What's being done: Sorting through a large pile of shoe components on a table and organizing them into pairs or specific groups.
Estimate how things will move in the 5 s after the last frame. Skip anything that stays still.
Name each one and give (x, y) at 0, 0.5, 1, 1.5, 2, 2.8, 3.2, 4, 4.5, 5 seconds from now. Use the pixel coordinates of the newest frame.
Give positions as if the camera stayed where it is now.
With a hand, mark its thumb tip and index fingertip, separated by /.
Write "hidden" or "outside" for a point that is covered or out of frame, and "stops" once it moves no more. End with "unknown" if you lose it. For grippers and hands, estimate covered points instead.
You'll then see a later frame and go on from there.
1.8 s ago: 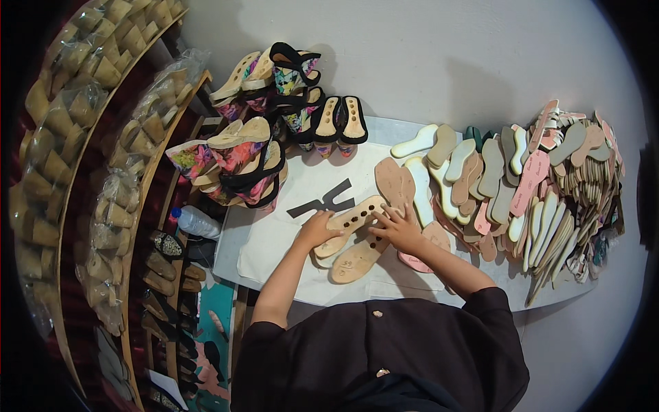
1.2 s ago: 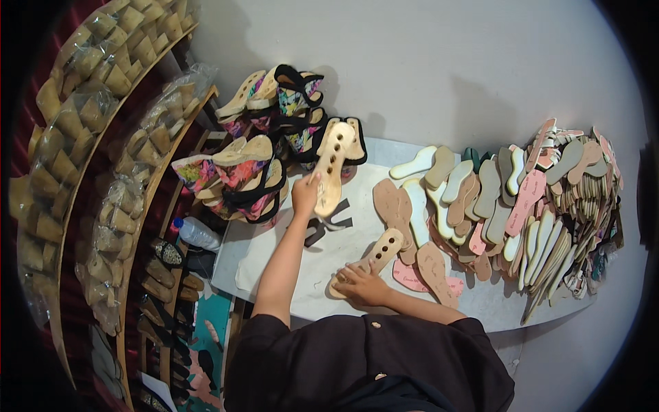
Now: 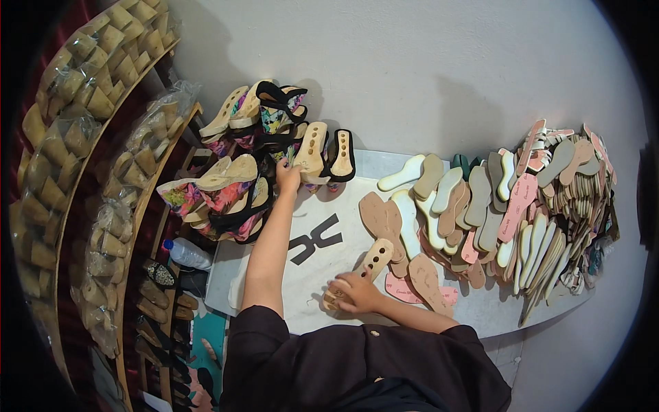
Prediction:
cream wooden wedge sole: (311, 152) (350, 190) (369, 197) (386, 214) (378, 239) (389, 162) (351, 144) stops
purple floral wooden wedge sole: (364, 270) (360, 273) (368, 270) (365, 266) (334, 267) (316, 163) (322, 144) (321, 150) stops
left hand: (301, 165)/(290, 159) (314, 176)/(319, 163) (368, 283)/(352, 256) (379, 281)/(372, 253) (326, 283)/(335, 260) (328, 194)/(298, 165) (331, 161)/(314, 146) (176, 284)/(160, 275) (167, 205)/(181, 186) (169, 208)/(180, 193)
right hand: (340, 302)/(332, 282) (395, 206)/(389, 164) (402, 218)/(401, 189) (415, 237)/(420, 209) (390, 272)/(407, 248) (397, 186)/(413, 184) (346, 161)/(362, 152) (330, 163)/(358, 135) (324, 141)/(343, 113) (346, 142)/(364, 119)

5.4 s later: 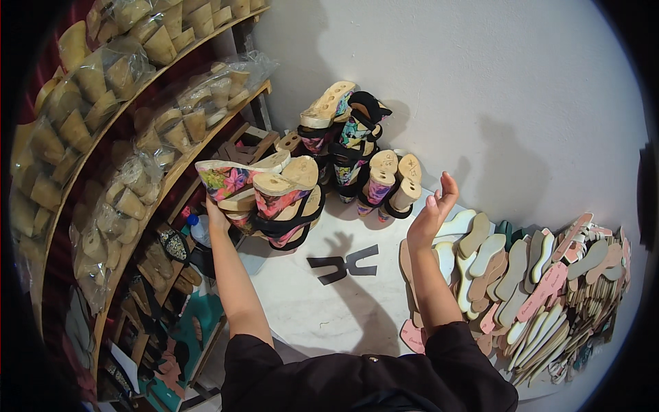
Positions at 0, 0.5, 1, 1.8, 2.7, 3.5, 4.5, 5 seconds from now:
green and pink floral wedge sole: (233, 177) (234, 178) (237, 179) (234, 179) (249, 179) stops
left hand: (207, 188)/(220, 178) (215, 188)/(228, 181) (205, 187)/(222, 176) (195, 182)/(221, 170) (223, 181)/(246, 169) (229, 182)/(252, 170) (225, 182)/(245, 166) (233, 202)/(244, 169)
right hand: (428, 198)/(446, 174) (429, 206)/(446, 182) (438, 212)/(453, 189) (423, 230)/(441, 203) (426, 196)/(451, 202) (405, 198)/(430, 191) (334, 199)/(364, 177) (273, 210)/(315, 184)

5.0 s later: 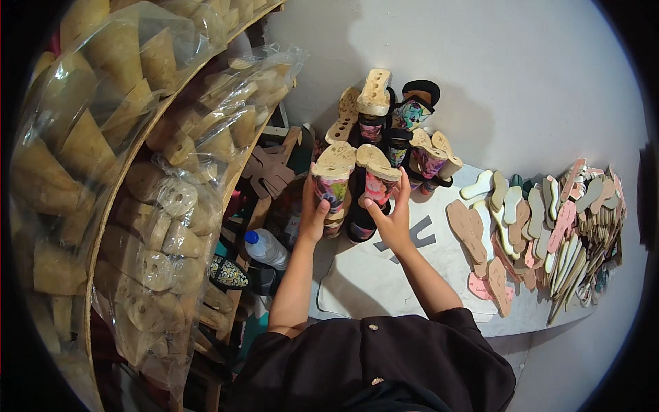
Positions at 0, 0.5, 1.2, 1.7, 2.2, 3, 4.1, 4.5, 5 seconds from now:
pink floral wedge sole: (378, 174) (382, 175) (377, 174) (380, 176) (383, 175) (395, 173) (385, 177) stops
left hand: (326, 203)/(310, 168) (321, 209)/(311, 168) (321, 207)/(314, 174) (335, 210)/(314, 172) (333, 208)/(313, 169) (334, 208)/(314, 172) (317, 205)/(309, 168) (306, 203)/(304, 168) (296, 150)/(299, 137)
right hand: (367, 202)/(401, 169) (370, 208)/(409, 175) (363, 198)/(400, 170) (366, 202)/(405, 174) (374, 204)/(410, 177) (386, 193)/(423, 176) (376, 193)/(408, 168) (375, 199)/(412, 169) (397, 199)/(425, 172)

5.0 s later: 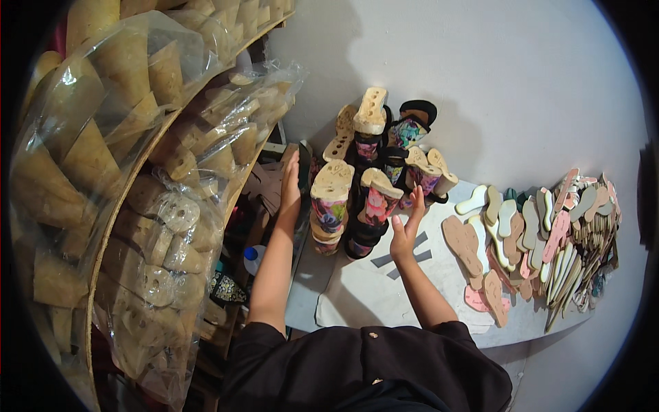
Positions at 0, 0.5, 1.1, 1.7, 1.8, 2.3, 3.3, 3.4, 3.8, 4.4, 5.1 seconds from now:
black-trimmed floral wedge sole: (417, 113) (417, 113) (417, 113) (417, 113) (417, 113) (417, 113) (412, 111) (416, 105) (445, 96) (452, 103) (417, 115)
black-trimmed teal floral wedge sole: (408, 133) (408, 133) (408, 133) (408, 133) (408, 133) (408, 133) (392, 131) (392, 130) (398, 130) (398, 127) (407, 137)
left hand: (290, 169)/(293, 156) (317, 154)/(323, 157) (309, 155)/(317, 159) (288, 189)/(286, 172) (300, 201)/(288, 174) (422, 144)/(394, 127) (399, 140)/(378, 135) (398, 138)/(377, 136) (401, 139)/(373, 119) (407, 136)/(387, 128) (428, 145)/(396, 128)
right hand: (390, 216)/(417, 189) (384, 216)/(401, 190) (383, 219)/(403, 191) (414, 195)/(438, 179) (425, 171)/(443, 157) (432, 132)/(442, 120) (397, 116)/(397, 105) (400, 112)/(399, 103) (428, 102)/(424, 92) (435, 107)/(431, 97) (397, 123)/(394, 108)

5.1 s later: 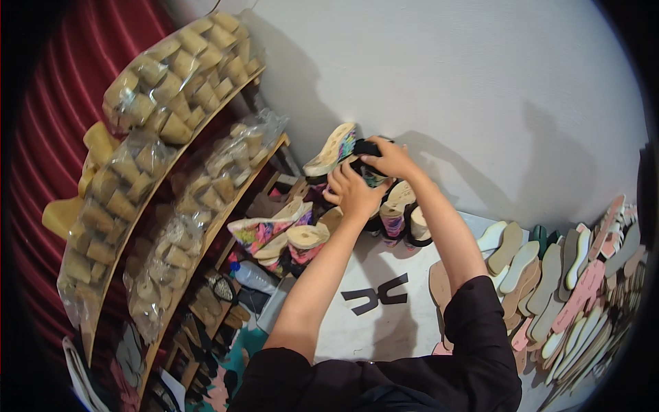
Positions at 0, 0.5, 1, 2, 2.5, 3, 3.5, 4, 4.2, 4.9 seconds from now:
green and pink floral wedge sole: (265, 227) (265, 227) (267, 225) (268, 222) (269, 220) (280, 222) stops
black-trimmed floral wedge sole: (372, 150) (371, 157) (370, 159) (371, 167) (374, 166) (335, 183) (319, 218) (408, 253) (431, 263) (434, 266)
black-trimmed teal floral wedge sole: (371, 174) (386, 190) (386, 190) (386, 190) (386, 190) (386, 190) (386, 190) (393, 188) (399, 186) (375, 171)
left hand: (385, 183)/(348, 167) (228, 223)/(198, 207) (269, 230)/(248, 217) (274, 231)/(250, 216) (269, 228)/(250, 217) (276, 234)/(259, 212) (262, 235)/(237, 205) (412, 212)/(402, 176) (416, 213)/(408, 177) (372, 193)/(348, 178)
right hand: (361, 160)/(365, 143) (376, 159)/(380, 147) (381, 160)/(385, 146) (385, 173)/(387, 157) (397, 178)/(399, 159) (387, 203)/(391, 181) (379, 257)/(375, 236) (434, 301)/(444, 283) (443, 312)/(454, 295) (440, 311)/(449, 296)

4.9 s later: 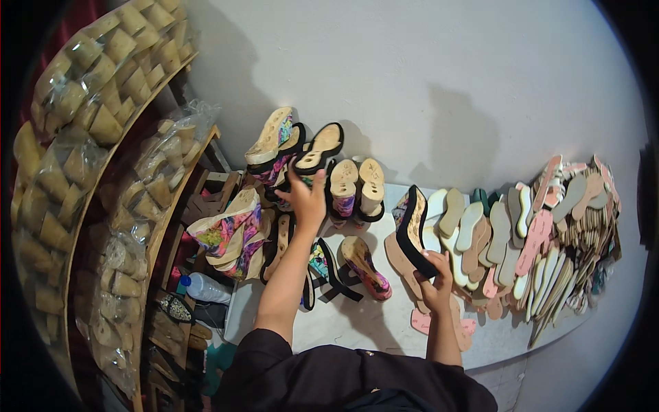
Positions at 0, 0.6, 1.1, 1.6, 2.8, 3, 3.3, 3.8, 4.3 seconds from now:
cream wooden wedge sole: (372, 186) (372, 186) (372, 186) (370, 180) (362, 172) (349, 167) stops
purple floral wooden wedge sole: (343, 186) (343, 186) (343, 186) (343, 186) (343, 186) (343, 186) (347, 176) (355, 175) (363, 188)
black-trimmed floral wedge sole: (413, 229) (405, 244) (403, 249) (391, 223) (391, 223) (391, 223) (391, 223) (391, 223) hidden
black-trimmed teal floral wedge sole: (318, 150) (337, 253) (368, 267) (360, 269) stops
nested black-trimmed floral wedge soles: (307, 176) (307, 176) (307, 176) (313, 175) (313, 175) (307, 177) (310, 175) (317, 173) (320, 171)
left hand: (321, 172)/(291, 161) (337, 303)/(315, 271) (347, 292)/(337, 264) (324, 202)/(293, 204) (329, 206)/(305, 197) (325, 202)/(295, 195) (320, 197)/(304, 193) (327, 196)/(305, 196) (331, 201)/(310, 193)
right hand: (415, 274)/(421, 258) (409, 284)/(400, 269) (407, 252)/(409, 240) (358, 210)/(395, 184) (366, 217)/(386, 204) (365, 217)/(397, 198) (346, 191)/(361, 163) (347, 194)/(356, 173) (305, 190)/(302, 175)

